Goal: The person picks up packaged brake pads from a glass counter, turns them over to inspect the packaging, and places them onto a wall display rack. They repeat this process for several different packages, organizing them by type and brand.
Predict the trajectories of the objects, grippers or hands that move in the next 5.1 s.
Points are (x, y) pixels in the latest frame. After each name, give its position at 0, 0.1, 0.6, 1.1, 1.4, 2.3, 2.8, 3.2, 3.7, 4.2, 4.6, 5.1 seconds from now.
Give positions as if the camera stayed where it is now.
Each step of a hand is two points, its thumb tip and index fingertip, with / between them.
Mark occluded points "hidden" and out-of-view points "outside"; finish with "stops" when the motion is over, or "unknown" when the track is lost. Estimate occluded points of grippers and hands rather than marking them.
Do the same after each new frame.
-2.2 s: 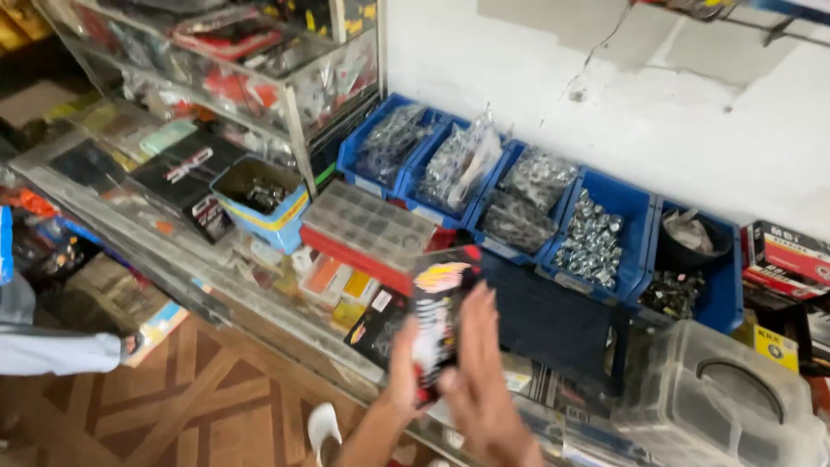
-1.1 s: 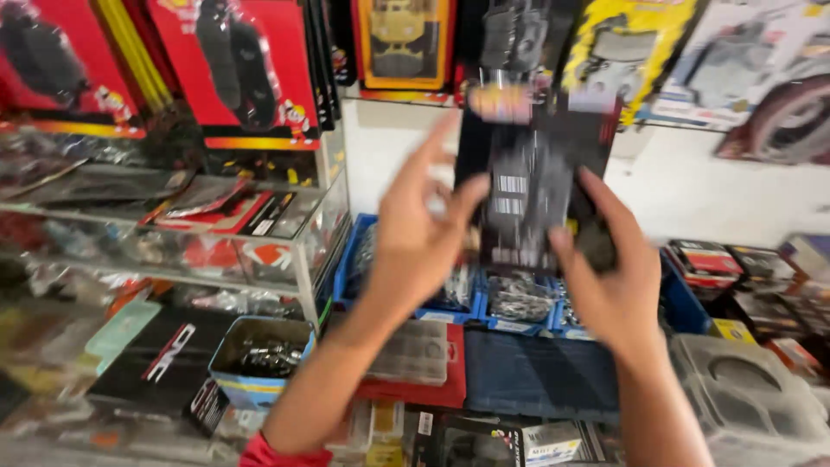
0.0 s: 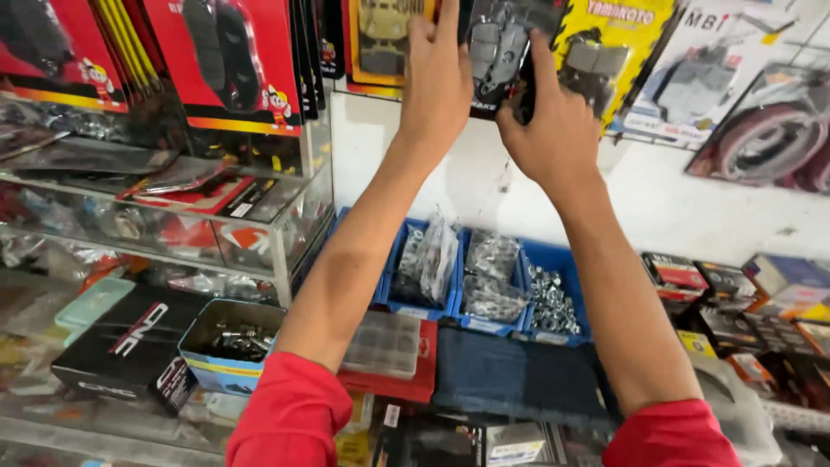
black brake pad package: (503, 45) (503, 54) hidden hidden hidden hidden hidden hidden hidden (476, 126) stops
black brake pad package with white back: (431, 441) (431, 441) (431, 441) outside (418, 464) outside outside (424, 415) (368, 423) (348, 409) (364, 401) (402, 372)
dark cleaning rag: (521, 101) (524, 105) (479, 344) outside outside outside (530, 411) (478, 415) (412, 420) (414, 401) (415, 386) (413, 396)
left hand: (460, 46)/outside (461, 70)/(460, 8) (394, 353)/(390, 321) outside/(395, 438) outside/(383, 436) outside/(489, 465) outside/(502, 465) (392, 430)/(404, 405) (339, 429)/(361, 406) (312, 420)/(339, 401) (334, 407)/(340, 371) (426, 425)/(410, 372)
right hand: (516, 107)/(542, 28) (513, 120)/(540, 44) (459, 356)/(450, 337) outside/(442, 465) outside outside (518, 433)/(527, 413) outside (415, 420)/(410, 403) (357, 451)/(345, 434) (422, 417)/(412, 398) outside/(423, 404)

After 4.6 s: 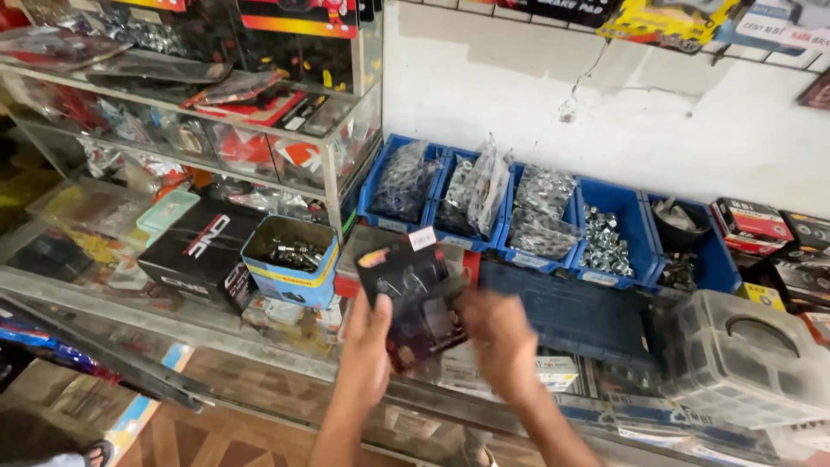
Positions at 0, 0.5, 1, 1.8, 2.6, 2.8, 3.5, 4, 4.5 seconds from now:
black brake pad package with white back: (412, 301) (449, 280) (463, 322) (480, 298) (582, 16) outside outside outside outside
dark cleaning rag: (462, 293) (462, 300) (489, 291) hidden (707, 60) outside outside outside (547, 152)
left hand: (385, 301)/(390, 273) (469, 329)/(456, 282) (436, 336)/(461, 321) (472, 325)/(461, 274) outside outside outside outside (437, 188)/(439, 149)
right hand: (466, 321)/(458, 303) (479, 370)/(468, 309) (466, 346)/(485, 283) (497, 357)/(502, 310) (645, 50)/(647, 38) outside outside outside (537, 179)/(537, 159)

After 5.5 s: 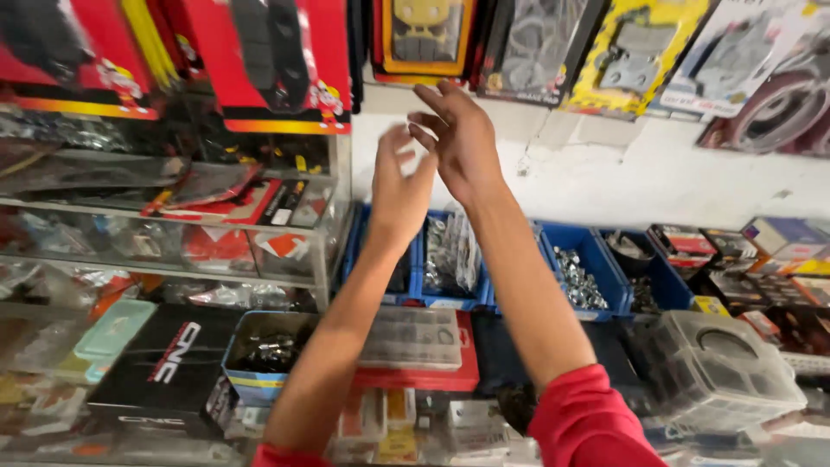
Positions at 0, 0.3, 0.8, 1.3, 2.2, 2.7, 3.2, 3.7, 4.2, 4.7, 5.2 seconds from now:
orange brake pad package: (425, 26) (419, 8) outside outside (432, 46) (445, 302) (447, 408) (434, 427) (410, 423) stops
left hand: (432, 163)/(409, 130) (398, 90)/(400, 86) (374, 57)/(404, 60) (388, 54)/(381, 46) (365, 96)/(369, 62) (438, 371)/(431, 337) (432, 445)/(419, 430) (407, 459)/(382, 446) (477, 324)/(465, 267) (397, 273)/(375, 220) (401, 152)/(397, 122)
right hand: (445, 98)/(435, 84) (430, 57)/(413, 60) (429, 36)/(427, 33) (424, 66)/(436, 57) (416, 111)/(442, 80) (487, 372)/(486, 326) (500, 419)/(498, 375) (518, 395)/(506, 377) (417, 254)/(401, 238) (421, 82)/(412, 84) (431, 71)/(421, 63)

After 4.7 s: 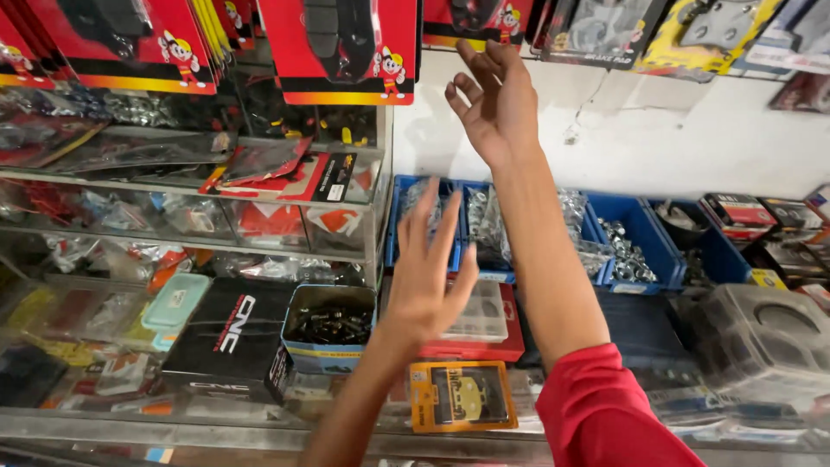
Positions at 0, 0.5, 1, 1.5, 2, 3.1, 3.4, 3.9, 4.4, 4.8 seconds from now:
red brake pad package: (473, 16) outside outside (555, 134) (466, 383) (517, 387) stops
red brake pad package: hidden hidden hidden hidden hidden (485, 27) (485, 27) outside outside outside
left hand: (474, 251)/(459, 196) (477, 126)/(470, 95) (438, 66)/(482, 38) (470, 130)/(472, 102) (430, 426)/(434, 406) (497, 160)/(471, 117) (465, 31)/(450, 36) (479, 15)/(469, 47) (497, 44)/(480, 76) (524, 84)/(506, 71)
right hand: (498, 51)/(485, 54) (521, 38)/(509, 29) (587, 72)/(567, 66) (601, 150)/(590, 132) (517, 373)/(514, 369) (522, 106)/(505, 84) (497, 30)/(487, 33) (531, 3)/(535, 10) (556, 32)/(561, 40) (597, 75)/(606, 72)

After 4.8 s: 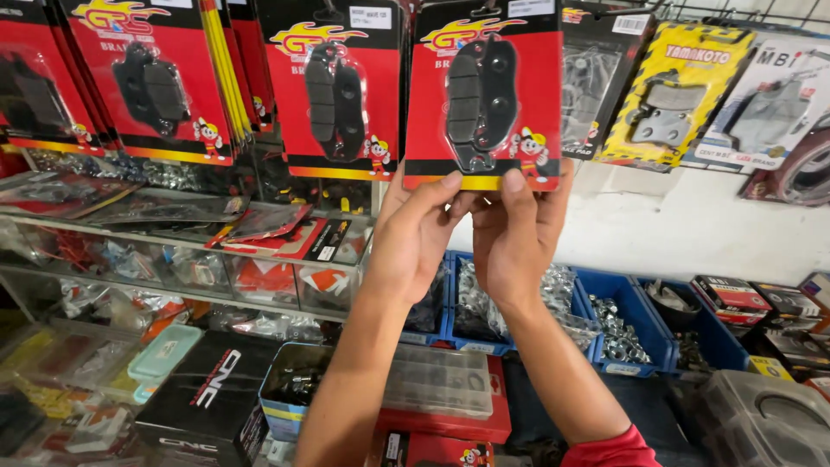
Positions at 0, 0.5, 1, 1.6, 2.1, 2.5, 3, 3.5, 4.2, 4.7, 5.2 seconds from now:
red brake pad package: (482, 91) (464, 128) (431, 365) outside outside outside outside outside outside outside hidden
red brake pad package: hidden hidden hidden hidden hidden (460, 146) (459, 151) (464, 159) (472, 220) (444, 419) (434, 456)
left hand: (457, 177)/(444, 167) (445, 204)/(445, 161) (380, 421)/(380, 382) outside (445, 303)/(436, 269) (446, 265)/(441, 233) (453, 245)/(445, 207) (448, 277)/(444, 240) (376, 266)/(377, 228) (399, 466)/(396, 421) outside
right hand: (516, 173)/(526, 170) (523, 193)/(545, 159) (499, 371)/(495, 352) outside/(482, 440) (463, 173)/(446, 165) (469, 144)/(456, 142) (464, 149)/(474, 127) (482, 162)/(486, 139) (508, 207)/(531, 165) (506, 446)/(489, 419) (483, 466)/(480, 424)

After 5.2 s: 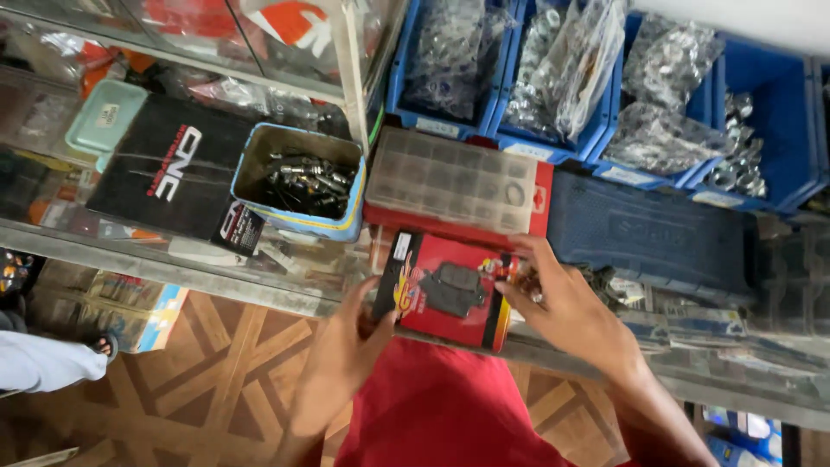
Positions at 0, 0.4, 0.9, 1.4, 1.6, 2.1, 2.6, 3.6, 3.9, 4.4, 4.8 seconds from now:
red brake pad package: (447, 291) (440, 348) stops
left hand: (389, 324)/(378, 282) (435, 354)/(426, 279) (447, 327)/(453, 280) (451, 313)/(468, 264) (462, 326)/(473, 277) (436, 321)/(453, 270) (435, 299)/(461, 231) unknown
right hand: (506, 288)/(512, 240) (587, 52)/(580, 35) outside outside outside outside unknown

